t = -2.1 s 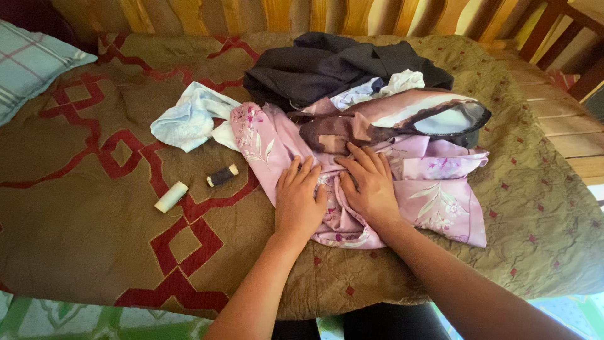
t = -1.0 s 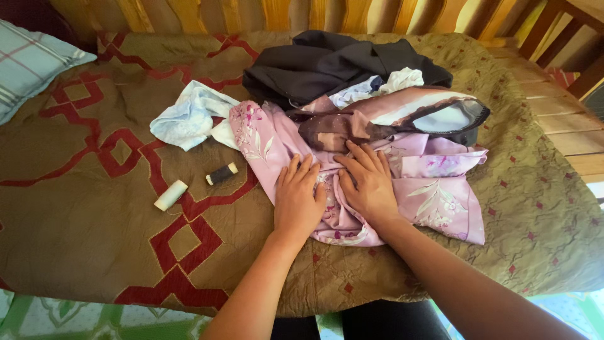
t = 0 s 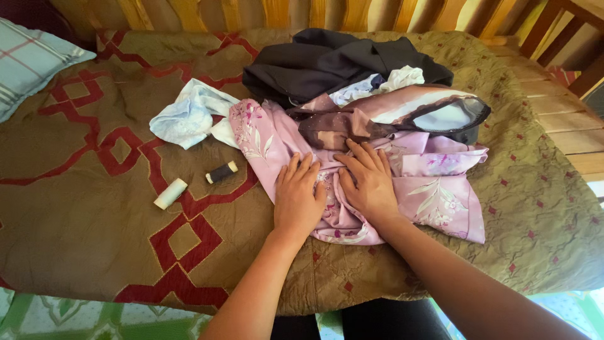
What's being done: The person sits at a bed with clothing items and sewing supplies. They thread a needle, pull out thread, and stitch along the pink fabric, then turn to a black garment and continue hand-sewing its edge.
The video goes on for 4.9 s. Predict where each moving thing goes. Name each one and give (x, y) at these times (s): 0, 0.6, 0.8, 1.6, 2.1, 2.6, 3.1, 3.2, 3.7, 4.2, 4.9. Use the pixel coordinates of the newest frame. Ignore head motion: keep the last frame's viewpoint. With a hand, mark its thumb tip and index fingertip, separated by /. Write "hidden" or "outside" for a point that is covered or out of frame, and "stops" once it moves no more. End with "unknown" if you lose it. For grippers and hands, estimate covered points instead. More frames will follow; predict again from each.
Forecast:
black thread spool: (221, 172) (221, 172) (221, 172) (224, 173) (232, 164) (306, 125) (327, 125) (327, 126) (307, 124) (304, 149) (244, 166)
sewing needle: hidden hidden hidden hidden hidden hidden hidden hidden (353, 112) (386, 93) (392, 119)
left hand: (321, 183)/(316, 164) (321, 182)/(316, 163) (321, 181)/(316, 160) (227, 188)/(226, 184) (240, 169)/(238, 167) (316, 140)/(311, 137) (333, 137)/(332, 138) (333, 139)/(330, 140) (301, 128)/(291, 123) (301, 140)/(299, 126) (250, 152)/(245, 143)
right hand: (341, 171)/(339, 155) (342, 172)/(339, 155) (341, 171)/(339, 153) (320, 171)/(314, 151) (296, 179)/(294, 167) (340, 129)/(334, 130) (356, 109)/(349, 100) (353, 114)/(351, 107) (357, 114)/(356, 118) (397, 90)/(392, 102) (408, 107)/(408, 113)

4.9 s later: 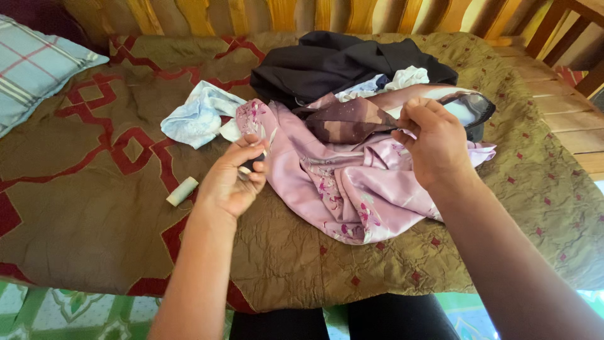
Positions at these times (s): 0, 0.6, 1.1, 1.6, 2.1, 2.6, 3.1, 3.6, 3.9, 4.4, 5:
black thread spool: (254, 158) (233, 178) stops
sewing needle: (395, 116) (386, 114) (378, 115) (378, 111) (389, 103) (379, 106) (374, 106) (373, 109) stops
left hand: (257, 149)/(252, 141) (281, 132)/(286, 124) (375, 135)/(375, 121) (374, 125)/(377, 116) (365, 111)/(371, 110) (366, 107)/(370, 106) (361, 107)/(366, 107) (361, 109)/(365, 107) stops
right hand: (411, 105)/(411, 110) (394, 115)/(398, 118) (382, 123)/(383, 130) (386, 115)/(382, 124) (390, 121)/(405, 81) (390, 120)/(386, 111) (382, 122)/(376, 113) (378, 126)/(375, 113) stops

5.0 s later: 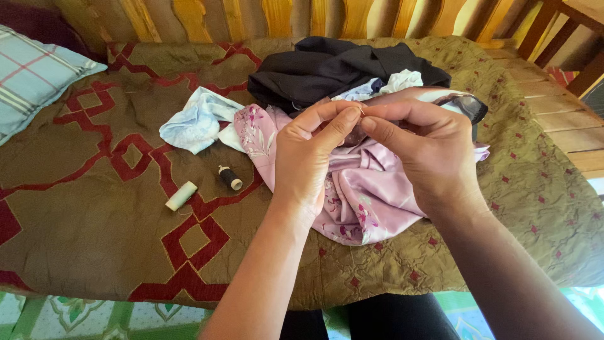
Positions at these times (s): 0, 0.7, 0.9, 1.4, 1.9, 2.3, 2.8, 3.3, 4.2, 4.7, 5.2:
left hand: (353, 115)/(359, 110) (352, 116)/(356, 110) (352, 116)/(358, 111) (347, 114)/(354, 110) (333, 110)/(342, 117) (347, 114)/(355, 110) (346, 113)/(353, 105) stops

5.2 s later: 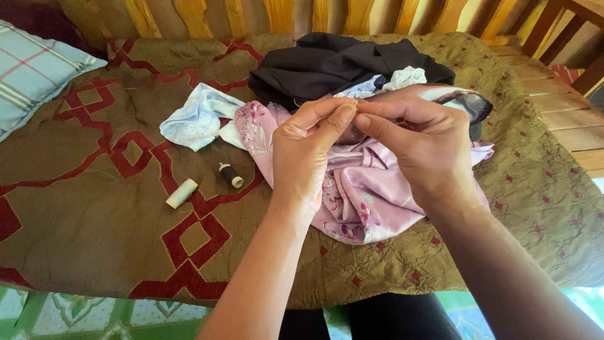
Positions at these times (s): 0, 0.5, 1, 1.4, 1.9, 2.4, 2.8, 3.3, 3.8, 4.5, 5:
sewing needle: (357, 108) (356, 109) (354, 108) (351, 102) (351, 132) (345, 117) (344, 121) (331, 117) (319, 102) (306, 115) hidden
left hand: (346, 110)/(351, 101) (346, 111)/(348, 104) (346, 112)/(348, 104) (341, 109)/(346, 103) (342, 122)/(343, 122) (330, 116)/(343, 123) (336, 118)/(347, 123) (321, 117)/(325, 114) (321, 112)/(307, 100) (304, 123)/(297, 107) (265, 157)/(269, 159)
right hand: (363, 123)/(361, 106) (362, 125)/(359, 108) (360, 124)/(357, 114) (370, 108)/(371, 96) (355, 121)/(353, 110) (353, 121)/(360, 118) (349, 128)/(354, 124) (390, 123)/(394, 122) (367, 154)/(368, 153) (363, 96)/(352, 104) (372, 102)/(362, 109)

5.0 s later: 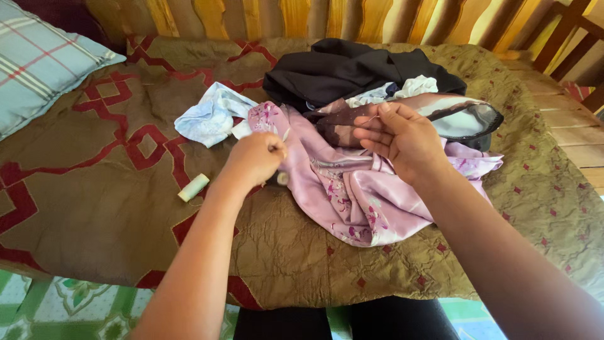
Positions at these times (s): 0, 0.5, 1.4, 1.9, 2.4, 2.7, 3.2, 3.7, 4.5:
black thread spool: (277, 178) (291, 163) (325, 130) (323, 159) (312, 161) (315, 169) (303, 160) (302, 162) (293, 158)
left hand: (278, 155)/(281, 158) (298, 188)/(299, 190) (302, 104)/(304, 104) (312, 133)/(315, 135) (314, 139)/(316, 139) (317, 147)/(319, 150) (304, 138)/(306, 138) (302, 140)/(304, 142) (292, 139)/(294, 147)
right hand: (386, 106)/(375, 112) (395, 109)/(388, 113) (457, 81)/(445, 85) (468, 51)/(454, 58) (460, 51)/(450, 50) (476, 45)/(468, 43) (503, 59)/(495, 56) (527, 55)/(518, 55) (532, 78)/(523, 77)

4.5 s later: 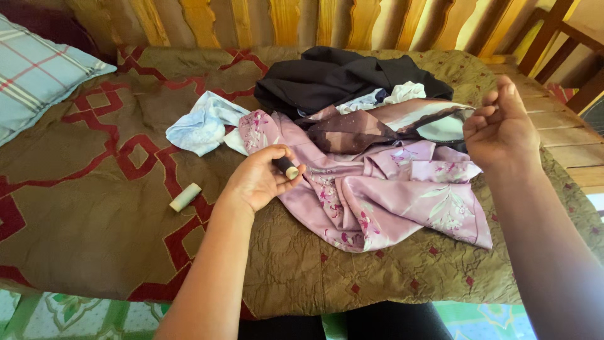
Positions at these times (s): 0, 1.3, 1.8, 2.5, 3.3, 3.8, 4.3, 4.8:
black thread spool: (285, 166) (270, 159) (272, 168) (246, 155) (236, 139) (273, 142) (283, 150) (301, 147)
left hand: (283, 148)/(286, 155) (262, 150)/(264, 154) (271, 161)/(273, 162) (238, 145)/(242, 147) (227, 128)/(229, 129) (266, 130)/(269, 132) (272, 141)/(280, 139) (286, 143)/(305, 134)
right hand: (514, 83)/(506, 83) (568, 69)/(557, 67) (537, 78)/(525, 80) (457, 119)/(450, 118) (457, 146)/(459, 138) (334, 143)/(330, 118) (313, 158)/(310, 167) (342, 152)/(340, 157)

